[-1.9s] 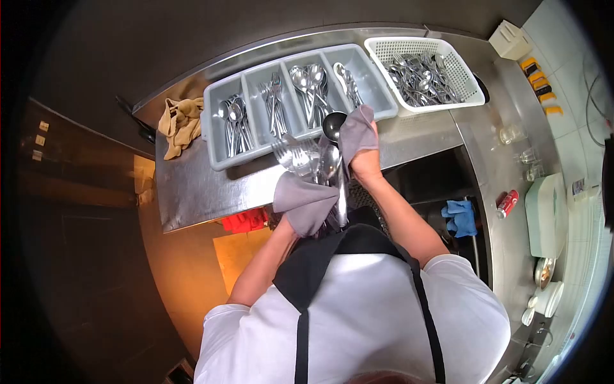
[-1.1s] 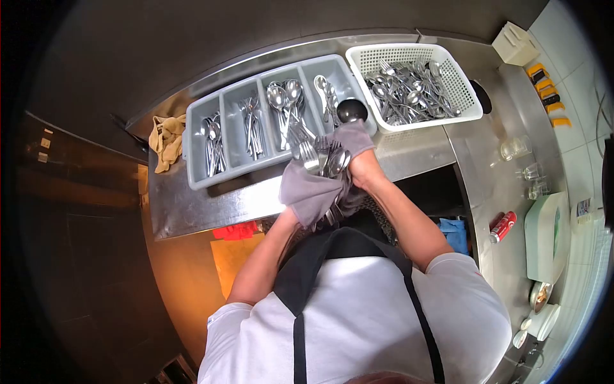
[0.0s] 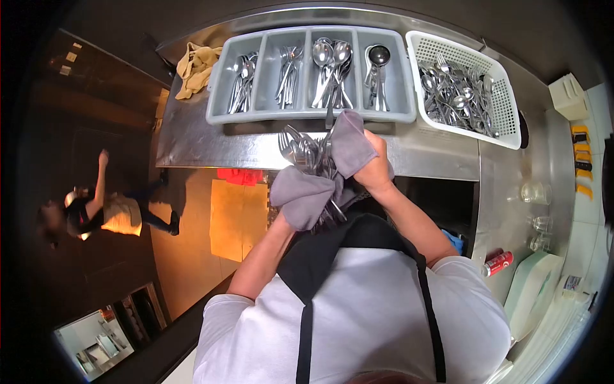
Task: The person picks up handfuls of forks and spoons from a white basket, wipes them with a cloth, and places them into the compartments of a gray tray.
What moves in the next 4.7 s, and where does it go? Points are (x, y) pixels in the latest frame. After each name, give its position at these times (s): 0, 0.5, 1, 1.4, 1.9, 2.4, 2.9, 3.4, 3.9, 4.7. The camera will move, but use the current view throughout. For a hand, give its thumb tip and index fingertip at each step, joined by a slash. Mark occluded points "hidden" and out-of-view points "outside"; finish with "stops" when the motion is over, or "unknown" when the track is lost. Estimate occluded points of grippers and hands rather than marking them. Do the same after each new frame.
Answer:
gray-purple cloth: (324, 180) (300, 174) (270, 159) (252, 165) (236, 169) (253, 170) (252, 167) (240, 170) (236, 175) (248, 177)
bunch of forks and spoons: (307, 156) (281, 151) (243, 142) (240, 141) (225, 146) (248, 150) (237, 145) (224, 148) (228, 150) (236, 150)
long serving spoon: (331, 113) (330, 104) (328, 95) (327, 89) stops
left hand: (329, 194)/(331, 194) (305, 191)/(312, 181) (268, 174)/(272, 164) (260, 168)/(267, 161) (237, 177)/(239, 178) (257, 185)/(261, 184) (253, 175)/(257, 169) (243, 171)/(248, 172) (255, 171)/(251, 159) (258, 181)/(261, 172)
right hand: (339, 148)/(341, 137) (314, 133)/(320, 115) (285, 116)/(289, 107) (255, 145)/(256, 126) (241, 144)/(251, 115) (269, 119)/(276, 94) (267, 133)/(267, 122) (246, 129)/(244, 122) (253, 136)/(254, 115) (262, 113)/(259, 122)

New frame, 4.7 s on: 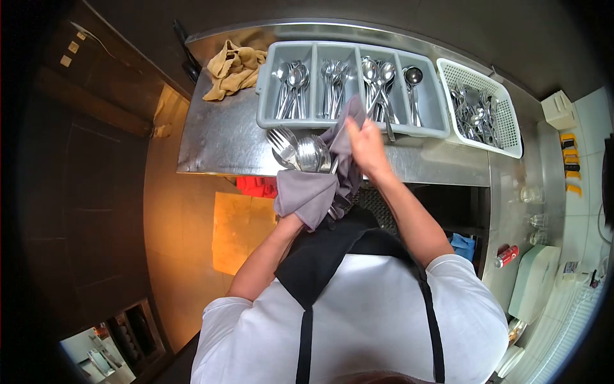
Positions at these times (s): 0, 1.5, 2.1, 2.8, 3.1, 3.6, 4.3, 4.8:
gray-purple cloth: (321, 182) (313, 177) (301, 166) (327, 183) (319, 192) (322, 200) (345, 181) (320, 181)
bunch of forks and spoons: (303, 156) (296, 151) (268, 160) (297, 158) (330, 157) (317, 172) (320, 157) (302, 152)
left hand: (329, 187)/(328, 178) (324, 190)/(328, 180) (291, 194)/(294, 188) (304, 199)/(314, 189) (330, 199)/(334, 184) (330, 204)/(327, 194) (328, 204)/(330, 201) (316, 201)/(321, 194)
right hand: (346, 120)/(340, 128) (332, 87)/(339, 84) (295, 81)/(311, 80) (383, 141)/(357, 133) (330, 168)/(329, 149) (361, 168)/(349, 161) (381, 153)/(362, 144) (338, 143)/(336, 137)

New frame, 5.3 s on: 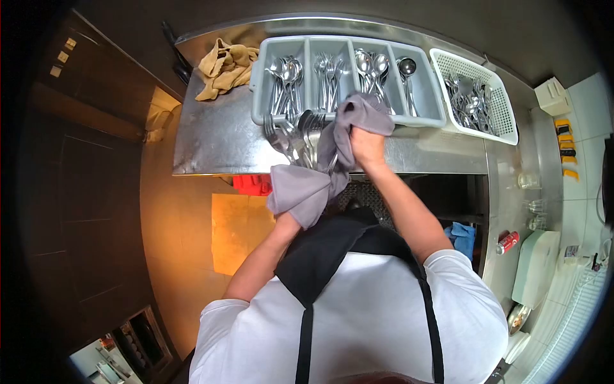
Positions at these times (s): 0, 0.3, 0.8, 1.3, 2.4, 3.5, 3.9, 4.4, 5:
gray-purple cloth: (326, 168) (315, 170) (317, 163) (312, 164) (314, 164) (302, 165) (277, 174) (296, 164) (301, 162)
bunch of forks and spoons: (297, 142) (300, 131) (304, 132) (295, 122) (295, 125) (277, 127) (265, 134) (276, 123) (286, 123)
steel spoon: hidden hidden hidden hidden hidden (328, 94) (308, 94) (280, 95) (280, 95)
left hand: (324, 186)/(323, 183) (325, 175)/(322, 173) (324, 174)/(323, 174) (328, 168)/(327, 165) (322, 165)/(319, 166) (311, 177)/(312, 173) (293, 181)/(288, 171) (304, 166)/(305, 168) (308, 158)/(306, 158)
right hand: (340, 128)/(339, 115) (332, 132)/(324, 131) (334, 123)/(331, 118) (326, 138)/(321, 131) (335, 125)/(328, 118) (321, 120)/(319, 119) (278, 139)/(271, 135) (320, 121)/(311, 114) (321, 120)/(311, 120)

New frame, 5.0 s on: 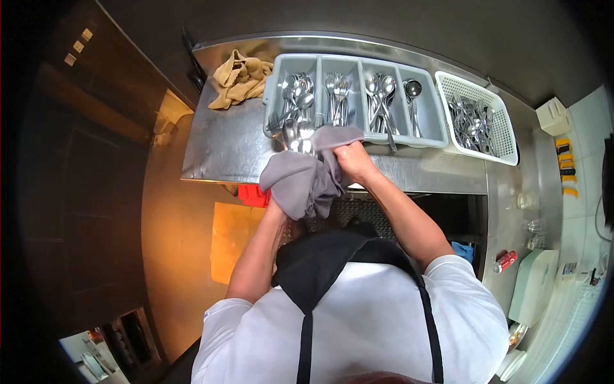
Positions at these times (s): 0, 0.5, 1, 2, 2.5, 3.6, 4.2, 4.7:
gray-purple cloth: (309, 175) (317, 176) (309, 176) (309, 176) (311, 178) (310, 175) (311, 175) (287, 176)
steel fork: hidden hidden hidden hidden hidden hidden (305, 133) (290, 134)
left hand: (316, 171)/(314, 172) (322, 190)/(320, 189) (315, 177)/(316, 173) (313, 179)/(313, 172) (307, 194)/(306, 180) (308, 180)/(306, 164) (321, 180)/(319, 169) (291, 172)/(286, 168)
right hand: (330, 137)/(320, 136) (341, 123)/(335, 123) (331, 139)/(325, 134) (334, 125)/(323, 130) (345, 122)/(334, 123) (338, 124)/(325, 130) (326, 137)/(322, 141) (298, 136)/(294, 137)

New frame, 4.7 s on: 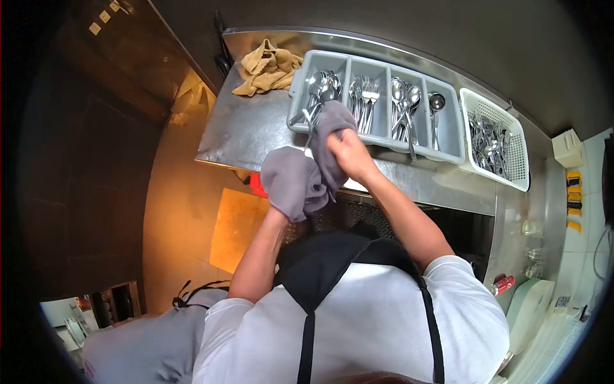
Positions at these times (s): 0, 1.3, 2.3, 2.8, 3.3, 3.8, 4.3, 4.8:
gray-purple cloth: (307, 171) (364, 177) (352, 145) (353, 150) (353, 152) (360, 146) (351, 147) (351, 148)
steel fork: (312, 130) (411, 111) stops
left hand: (311, 167)/(306, 163) (363, 150)/(377, 170) (351, 166)/(344, 106) (323, 99)/(320, 96) (314, 102)/(325, 105) (322, 95)/(336, 98) (312, 99)/(328, 102) (312, 96)/(327, 100)
right hand: (324, 132)/(319, 133) (417, 152)/(408, 154) (409, 152)/(407, 162) (485, 157)/(510, 147) (484, 141)/(507, 143) (486, 140)/(505, 152) (479, 144)/(504, 153) (482, 148)/(504, 150)

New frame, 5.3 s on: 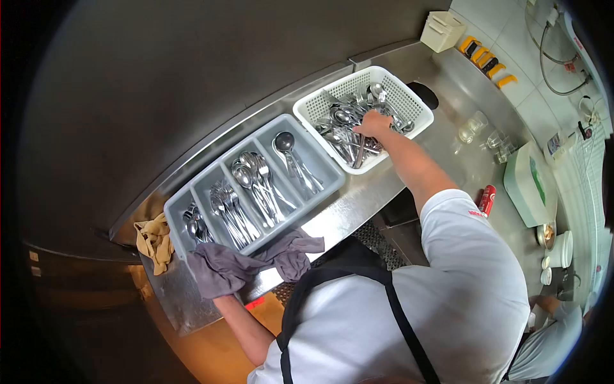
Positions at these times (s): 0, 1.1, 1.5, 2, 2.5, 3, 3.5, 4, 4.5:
bunch of forks and spoons: (369, 125) (372, 86) (371, 87) (365, 92) (372, 83) (370, 60) (372, 131) (379, 76) (369, 71)
right hand: (356, 132)/(371, 120) (360, 96)/(365, 93) (361, 102)/(367, 100) (367, 101)/(370, 95) (381, 79)/(374, 77) (389, 67)/(387, 60) (380, 122)/(379, 117) (373, 89)/(383, 91) (377, 92)/(382, 88)

